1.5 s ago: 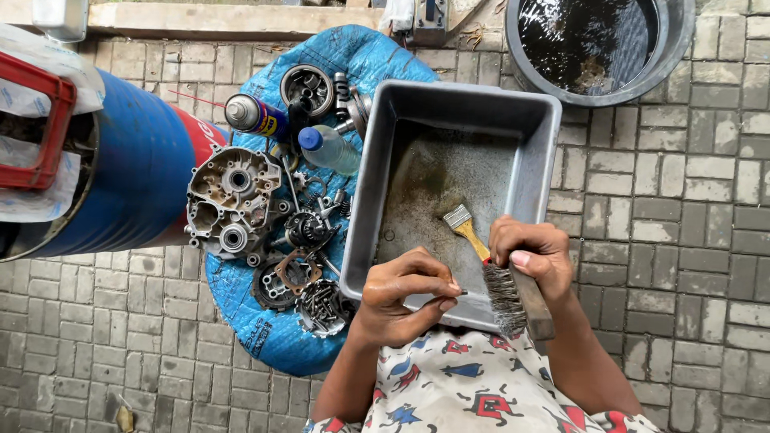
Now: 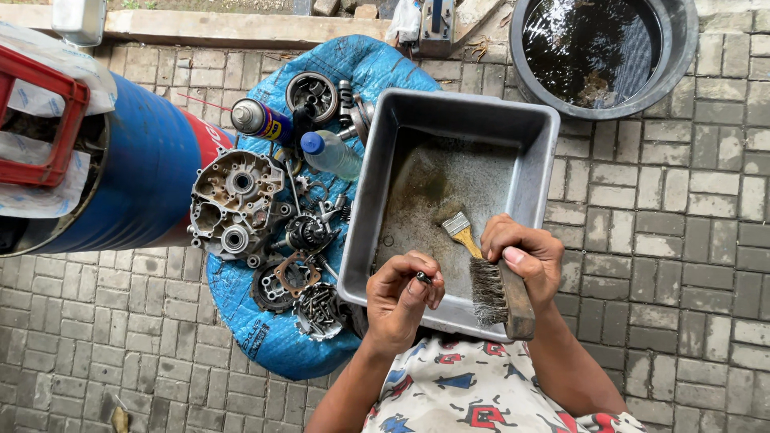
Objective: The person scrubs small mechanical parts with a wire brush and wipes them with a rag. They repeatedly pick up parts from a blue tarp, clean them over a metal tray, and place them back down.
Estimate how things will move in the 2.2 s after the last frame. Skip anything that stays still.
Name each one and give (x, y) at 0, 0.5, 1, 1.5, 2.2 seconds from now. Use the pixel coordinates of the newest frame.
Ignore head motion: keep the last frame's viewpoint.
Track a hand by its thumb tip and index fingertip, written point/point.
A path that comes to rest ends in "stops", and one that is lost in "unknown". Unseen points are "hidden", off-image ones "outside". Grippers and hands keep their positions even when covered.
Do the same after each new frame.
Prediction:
wooden wire brush: (503, 297) (511, 292) (488, 257) (484, 316) (492, 276)
small metal bolt: (423, 278) (446, 297) (457, 309) (453, 299) (456, 298)
left hand: (420, 281)/(431, 274) (440, 296)/(450, 308) (449, 305)/(456, 304) (446, 298)/(454, 295) (450, 294)/(461, 296)
right hand: (508, 252)/(492, 261) (514, 247)/(498, 259) (505, 234)/(496, 247) (492, 259)/(483, 274) (504, 255)/(493, 261)

